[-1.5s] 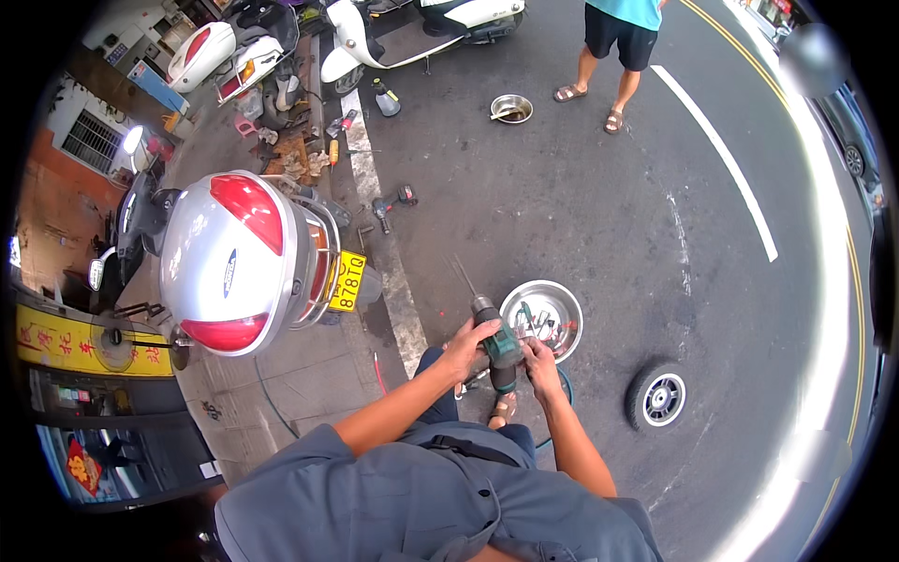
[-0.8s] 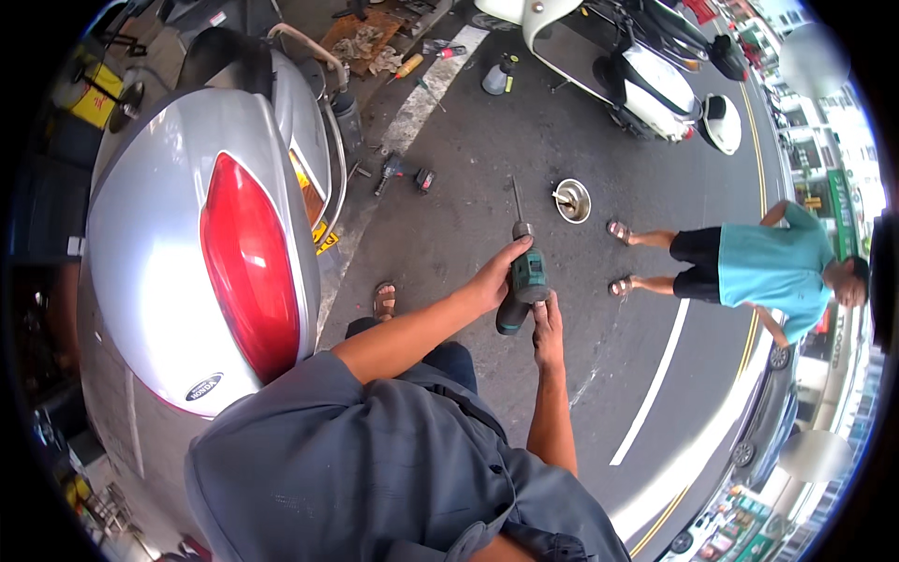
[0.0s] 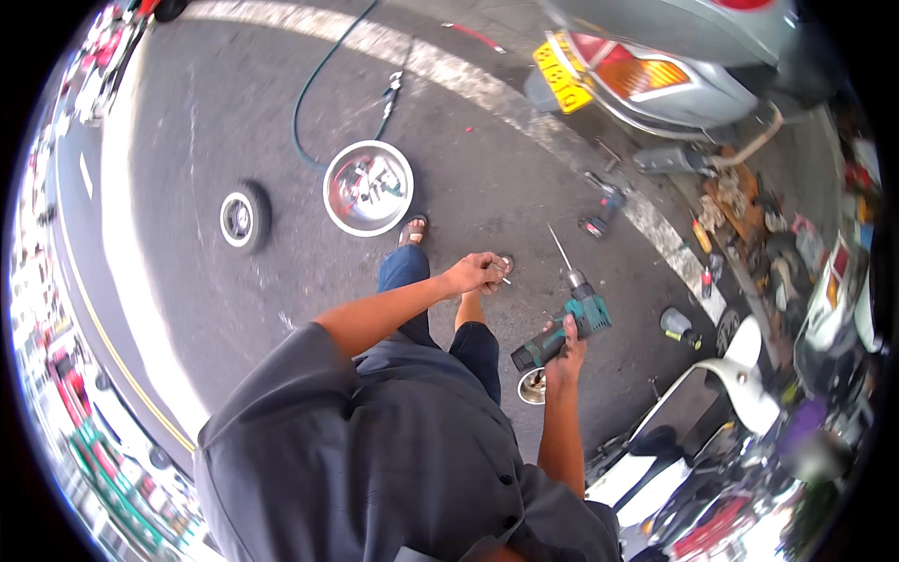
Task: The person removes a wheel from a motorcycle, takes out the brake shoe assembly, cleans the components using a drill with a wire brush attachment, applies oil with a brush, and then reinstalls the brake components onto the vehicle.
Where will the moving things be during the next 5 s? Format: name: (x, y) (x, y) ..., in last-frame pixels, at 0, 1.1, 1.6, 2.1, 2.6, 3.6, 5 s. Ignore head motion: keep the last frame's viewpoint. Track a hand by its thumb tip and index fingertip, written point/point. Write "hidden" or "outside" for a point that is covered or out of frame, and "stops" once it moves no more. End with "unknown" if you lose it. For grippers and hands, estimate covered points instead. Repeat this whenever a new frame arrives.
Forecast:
teal cordless drill: (579, 318) (426, 183) (443, 173) (433, 174) (423, 190) (398, 193) (423, 152)
long metal drill bit: (560, 249) (396, 171) (409, 151) (400, 154) (398, 192) hidden (378, 145)
wire brush attachment: (501, 278) (316, 246) hidden hidden hidden hidden (415, 213)
scooter wheel with black tire: (243, 218) (243, 218) (243, 218) (243, 218) (242, 227) (279, 218) (325, 244)
left hand: (501, 275)/(504, 270) (307, 239)/(311, 244) (380, 218)/(382, 219) (372, 175)/(372, 165) (262, 212)/(256, 211) (288, 229)/(286, 222) (372, 148)/(385, 138)
right hand: (570, 317)/(572, 313) (419, 186)/(421, 184) (434, 179)/(435, 173) (428, 177)/(430, 173) (421, 202)/(426, 195) (406, 205)/(410, 183) (419, 163)/(412, 151)

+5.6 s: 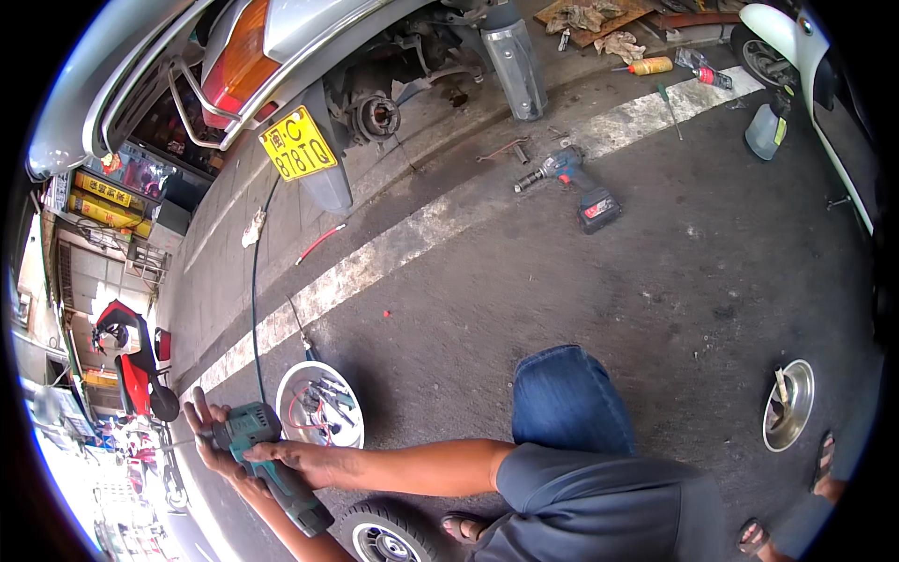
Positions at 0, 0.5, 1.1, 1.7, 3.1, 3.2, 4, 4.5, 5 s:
teal cordless drill: (258, 438) (276, 423) (277, 499) (285, 469) (315, 450) (317, 458) (290, 449) (288, 458) (294, 442)
long metal drill bit: (174, 444) (189, 429) (187, 476) (191, 429) (205, 397) (202, 402) (181, 399) (192, 418) (214, 458)
left hand: (196, 440)/(187, 396) (221, 430)/(232, 374) (261, 514)/(235, 451) (240, 446)/(245, 434) (272, 459)/(260, 408) (288, 461)/(280, 417) (239, 427)/(238, 411) (242, 444)/(248, 428) (271, 449)/(264, 410)
right hand: (250, 451)/(243, 464) (276, 449)/(267, 438) (286, 486)/(280, 493) (291, 458)/(282, 469) (301, 451)/(311, 431) (306, 455)/(314, 455) (290, 451)/(288, 460) (291, 449)/(279, 462) (295, 444)/(305, 454)

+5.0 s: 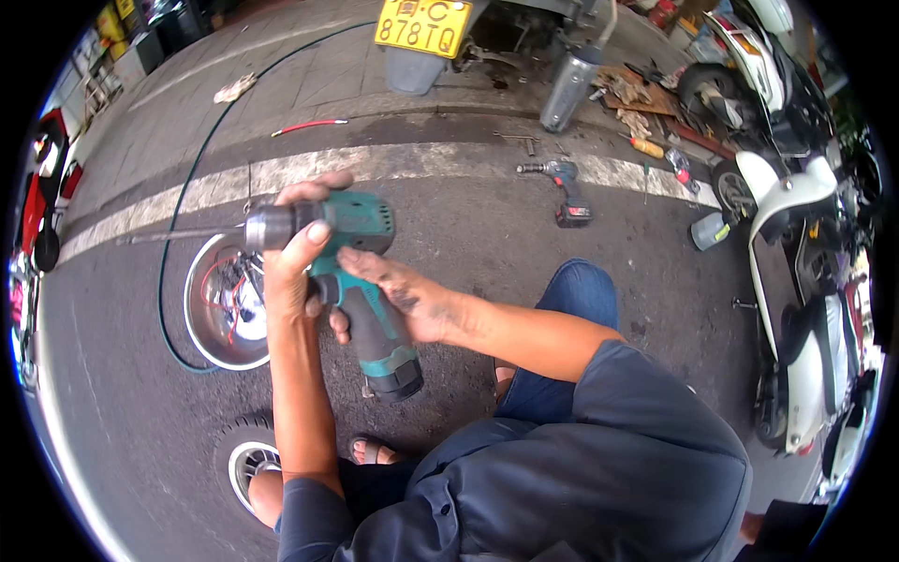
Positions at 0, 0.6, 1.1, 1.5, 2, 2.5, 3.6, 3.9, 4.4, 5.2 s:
teal cordless drill: (344, 246) (348, 255) (372, 164) (361, 266) (387, 277) (371, 280) (391, 199) (399, 205) (394, 224) (404, 216)
long metal drill bit: (180, 235) (167, 216) (272, 135) (284, 255) (298, 318) hidden hidden hidden hidden hidden
wire brush attachment: (363, 395) (363, 395) (363, 395) (363, 395) (363, 395) (363, 395) (304, 200) (291, 208) (268, 227) (263, 236)
left hand: (324, 236)/(323, 190) (301, 250)/(297, 180) (273, 246)/(253, 209) (336, 278)/(327, 245) (368, 296)/(360, 269) (298, 318)/(293, 309) (300, 189)/(319, 174) (297, 190)/(316, 177) (291, 196)/(295, 185) (291, 190)/(290, 175)
right hand: (350, 247)/(322, 280) (357, 257)/(315, 303) (365, 214)/(354, 189) (358, 284)/(346, 276) (376, 300)/(369, 292) (370, 302)/(366, 288) (389, 221)/(373, 204) (395, 219)/(381, 213) (413, 208)/(379, 226) (406, 237)/(385, 225)

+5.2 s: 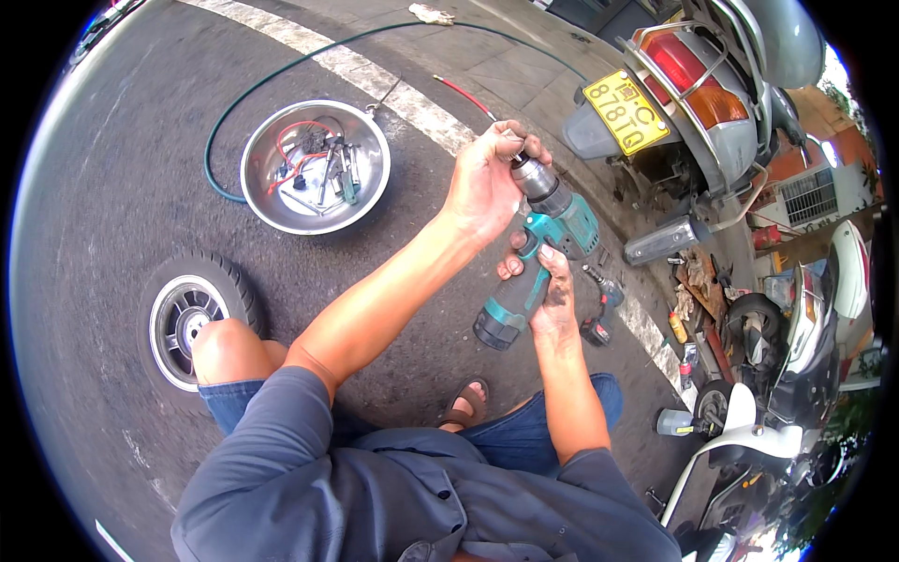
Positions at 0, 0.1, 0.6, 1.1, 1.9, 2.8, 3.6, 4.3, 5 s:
teal cordless drill: (552, 233) (551, 230) (552, 233) (529, 243) (512, 246) (382, 276) (330, 211) (271, 256) (248, 239)
wire brush attachment: (515, 155) (513, 152) (514, 152) (503, 150) (497, 154) (299, 278) (276, 225) (224, 244) (205, 228)
scooter wheel with black tire: (197, 326) (197, 326) (197, 326) (197, 326) (197, 326) (210, 335) (149, 257) (193, 222) (186, 217)
left hand: (513, 141)/(519, 132) (514, 141)/(519, 132) (518, 144)/(518, 133) (554, 197)/(553, 188) (544, 207)/(538, 195) (163, 410)/(178, 414) (127, 231)/(104, 220) (159, 214)/(128, 188) (162, 212)/(127, 186)
right hand: (545, 248)/(529, 226) (546, 248)/(530, 225) (547, 249)/(529, 227) (543, 258)/(515, 236) (528, 259)/(501, 244) (379, 298)/(375, 283) (325, 229)/(328, 227) (271, 271)/(263, 268) (244, 260)/(242, 254)

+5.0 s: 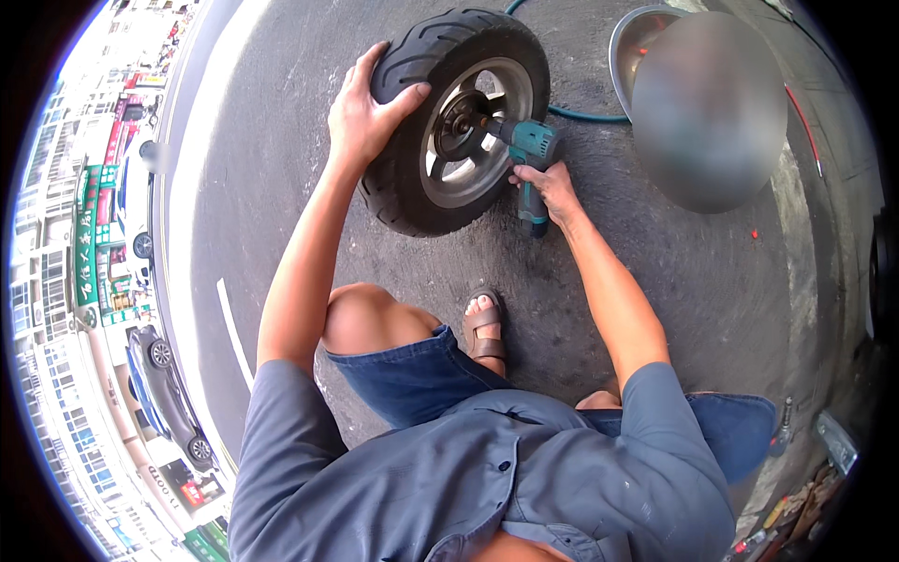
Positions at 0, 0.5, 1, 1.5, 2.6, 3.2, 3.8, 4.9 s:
teal cordless drill: (531, 149) (523, 148) (490, 174) (510, 142) (489, 130) (474, 155) (478, 173) (469, 186)
wire brush attachment: (482, 122) (481, 123) (447, 149) (482, 117) (467, 103) (450, 124) (456, 151) (475, 154)
scooter wheel with black tire: (455, 122) (443, 123) (435, 125) (416, 129) (411, 134) (418, 135) (419, 134) hidden
right hand: (517, 170)/(517, 160) (518, 171)/(520, 157) (484, 194)/(486, 188) (518, 163)/(518, 153) (508, 151)/(509, 140) (485, 176)/(486, 165) (491, 192)/(491, 185) (516, 183)/(511, 180)

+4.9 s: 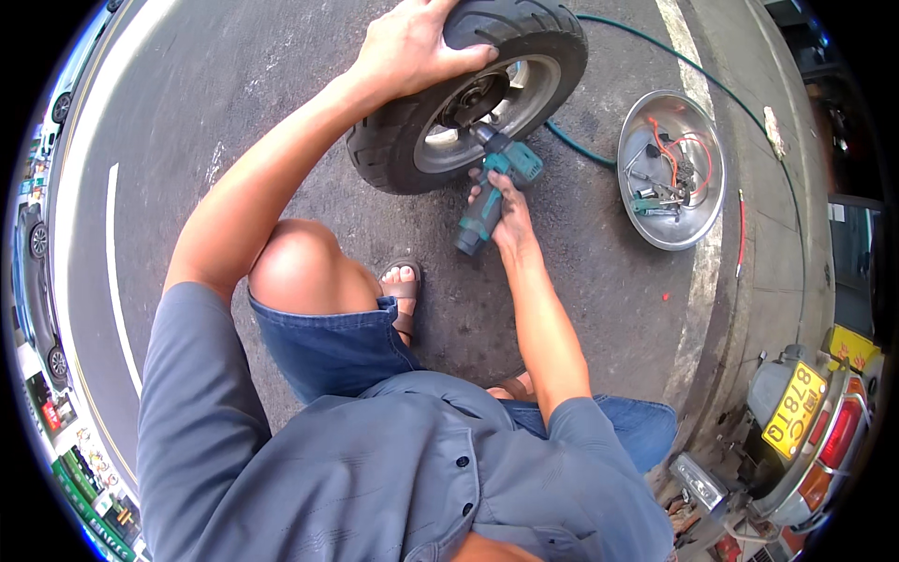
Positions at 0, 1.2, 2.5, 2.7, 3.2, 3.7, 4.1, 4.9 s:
teal cordless drill: (506, 169) (607, 267) (730, 519) (728, 499) (678, 415) (719, 498) stops
wire brush attachment: (471, 126) (564, 179) (740, 471) (745, 475) (726, 437) (700, 396) stops
right hand: (499, 172)/(491, 166) (555, 212)/(555, 207) (705, 450)/(707, 444) (696, 463)/(698, 459) (651, 383)/(647, 378) (760, 409)/(746, 404) (767, 396)/(753, 397) (766, 399)/(755, 400)

